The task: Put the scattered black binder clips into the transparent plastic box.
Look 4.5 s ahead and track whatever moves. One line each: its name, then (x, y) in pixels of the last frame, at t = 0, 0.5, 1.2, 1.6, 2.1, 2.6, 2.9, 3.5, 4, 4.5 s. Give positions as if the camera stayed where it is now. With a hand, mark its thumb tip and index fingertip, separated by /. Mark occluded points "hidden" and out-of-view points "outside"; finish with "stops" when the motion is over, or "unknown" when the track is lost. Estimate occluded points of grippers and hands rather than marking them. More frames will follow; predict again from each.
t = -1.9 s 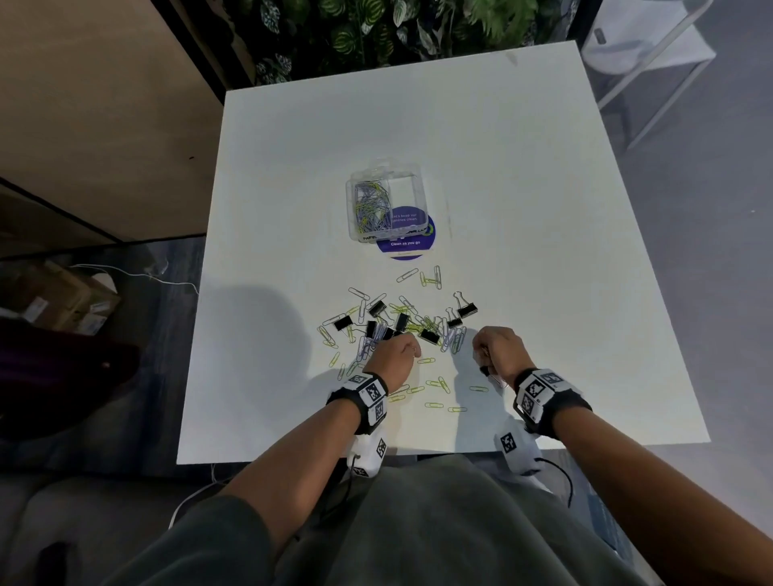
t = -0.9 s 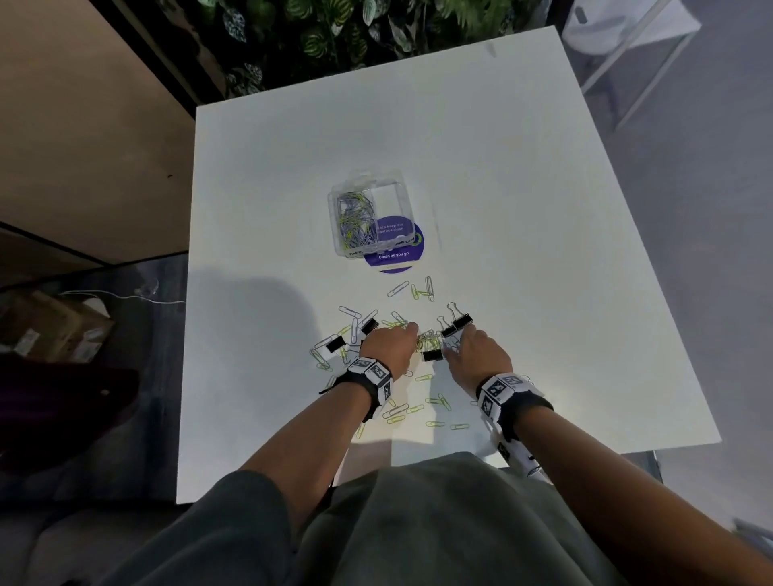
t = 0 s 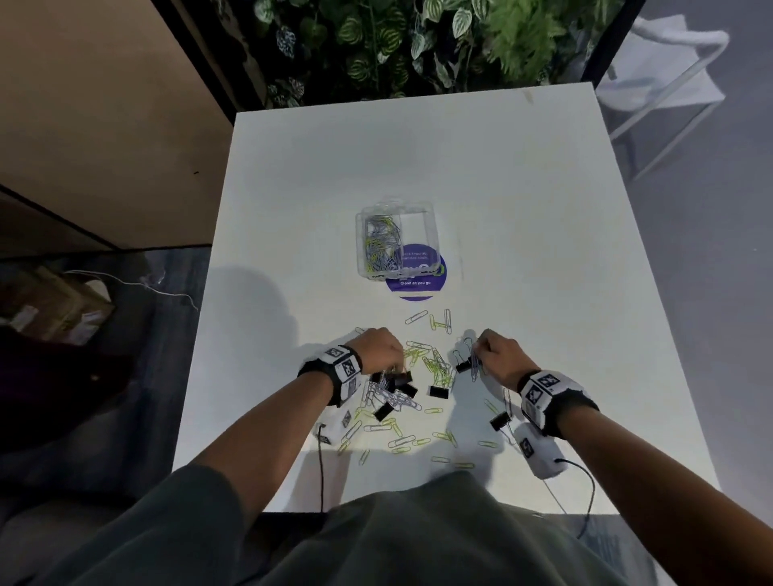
left hand: (402, 362)/(399, 372) (432, 364)/(431, 342) (375, 268)/(377, 276) (364, 234)/(370, 235) (353, 260)/(361, 262) (410, 352)/(410, 338) (406, 352)/(409, 343) (387, 309)/(403, 295) (429, 301)/(412, 307) (416, 325)/(416, 317)
right hand: (479, 345)/(480, 353) (465, 334)/(465, 343) (430, 269)/(431, 279) (394, 228)/(391, 237) (427, 262)/(417, 256) (447, 328)/(455, 311) (444, 336)/(438, 327) (466, 321)/(454, 314) (464, 326)/(467, 342) (453, 354)/(455, 355)

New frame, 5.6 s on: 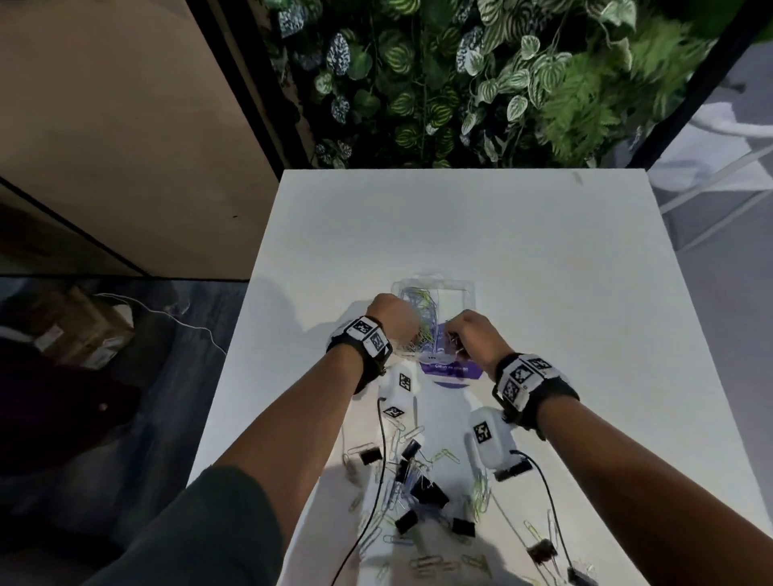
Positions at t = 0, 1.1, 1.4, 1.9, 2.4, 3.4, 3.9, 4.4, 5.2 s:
black binder clip: (429, 492) (429, 492) (429, 492) (429, 492) (432, 490) (438, 485) hidden hidden (461, 488)
left hand: (409, 316)/(410, 325) (353, 456)/(354, 441) (348, 480)/(348, 469) (332, 498)/(360, 475) (388, 504)/(380, 489) (383, 481)/(372, 503) (379, 489)/(392, 487) (384, 501)/(392, 487) (439, 506)/(438, 489)
right hand: (449, 328)/(452, 332) (437, 446)/(431, 435) (463, 477)/(447, 464) (475, 480)/(450, 458) (410, 496)/(413, 470) (428, 514)/(435, 485) (444, 517)/(434, 503) (450, 531)/(442, 523) (549, 485)/(534, 493)

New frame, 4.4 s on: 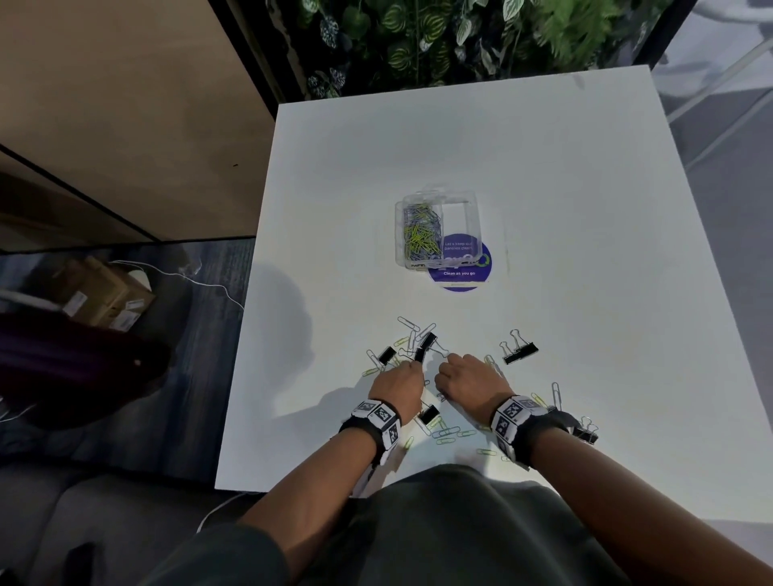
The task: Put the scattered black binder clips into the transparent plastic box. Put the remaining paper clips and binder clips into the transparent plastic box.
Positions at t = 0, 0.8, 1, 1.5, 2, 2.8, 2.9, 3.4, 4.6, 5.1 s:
small bunch of paper clips: hidden (536, 375) (550, 379) (563, 383) (548, 370) (522, 360) (519, 359) (498, 303) hidden hidden
left hand: (407, 388)/(413, 377) (455, 386)/(454, 375) (437, 385)/(448, 377) (461, 384)/(468, 383) (494, 353)/(485, 377) (466, 397)/(473, 392) (456, 398)/(467, 394) (451, 325)/(447, 337) (391, 213)/(398, 217) (391, 332)/(397, 328)
right hand: (467, 407)/(460, 400) (553, 358)/(540, 365) (563, 361)/(550, 367) (565, 351)/(557, 345) (532, 369)/(540, 374) (532, 381)/(520, 364) (531, 370)/(518, 360) (507, 302)/(497, 305) (446, 208)/(438, 200) (440, 333)/(430, 328)

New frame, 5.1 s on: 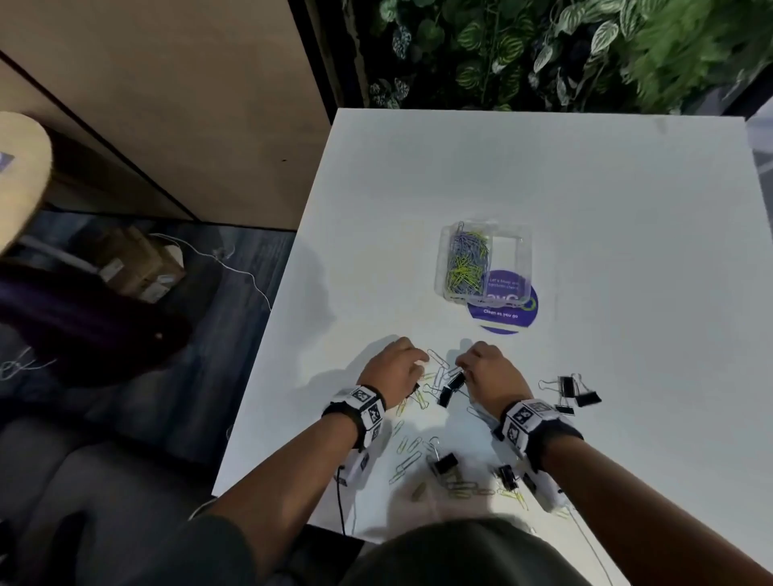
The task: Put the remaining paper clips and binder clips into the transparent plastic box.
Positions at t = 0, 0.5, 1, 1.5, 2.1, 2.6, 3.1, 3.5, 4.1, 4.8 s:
left hand: (419, 366)/(425, 361) (411, 373)/(423, 364) (407, 349)/(435, 335) (422, 357)/(433, 352) (357, 371)/(378, 368) (380, 399)/(380, 395) (361, 414)/(387, 387) (403, 409)/(393, 405) (378, 409)/(383, 406) (384, 398)/(381, 414)
right hand: (471, 376)/(460, 367) (474, 384)/(463, 373) (462, 378)/(462, 375) (468, 382)/(459, 371) (459, 374)/(449, 371) (437, 386)/(438, 378) (457, 364)/(444, 358) (418, 392)/(423, 399) (420, 394)/(425, 387) (403, 412)/(414, 399)

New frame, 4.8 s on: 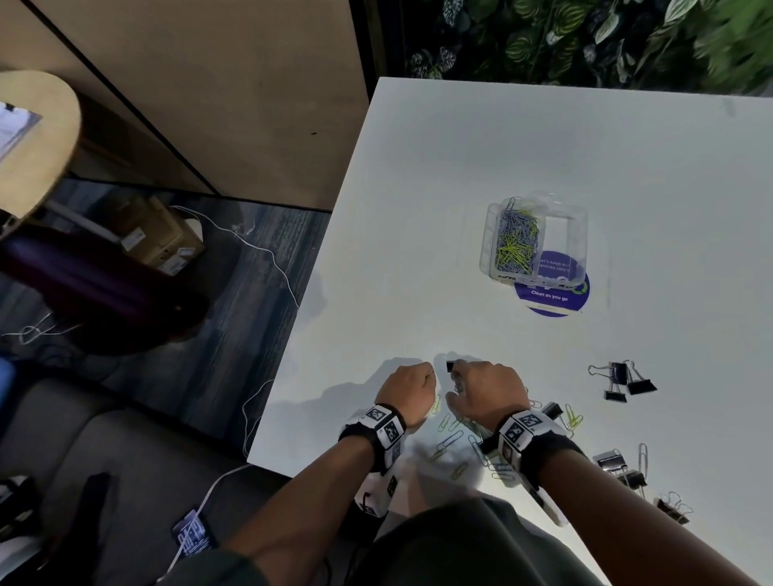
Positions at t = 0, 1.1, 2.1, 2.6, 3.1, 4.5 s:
left hand: (428, 374)/(425, 391) (435, 405)/(426, 407) (466, 403)/(466, 414) (456, 419)/(443, 416) (441, 420)/(447, 404) (512, 240)/(519, 245)
right hand: (450, 389)/(460, 377) (476, 396)/(482, 403) (594, 390)/(585, 396) (583, 434)/(583, 417) (587, 431)/(596, 435) (554, 249)/(546, 250)

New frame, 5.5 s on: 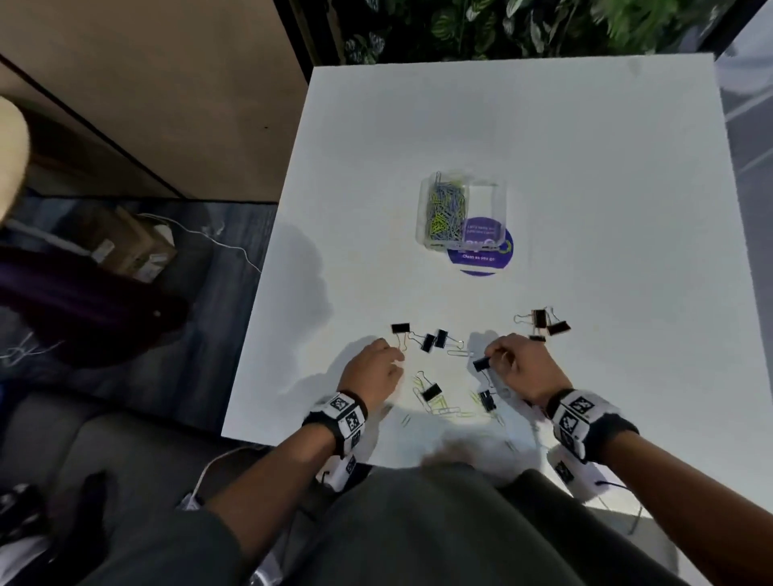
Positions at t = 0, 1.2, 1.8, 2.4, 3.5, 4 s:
left hand: (398, 368)/(402, 364) (381, 405)/(382, 397) (385, 396)/(408, 380) (421, 385)/(420, 374) (370, 398)/(396, 373) (384, 406)/(379, 408)
right hand: (500, 361)/(487, 358) (470, 434)/(452, 417) (446, 403)/(445, 402) (446, 417)/(438, 413) (511, 371)/(517, 364) (540, 402)/(528, 375)

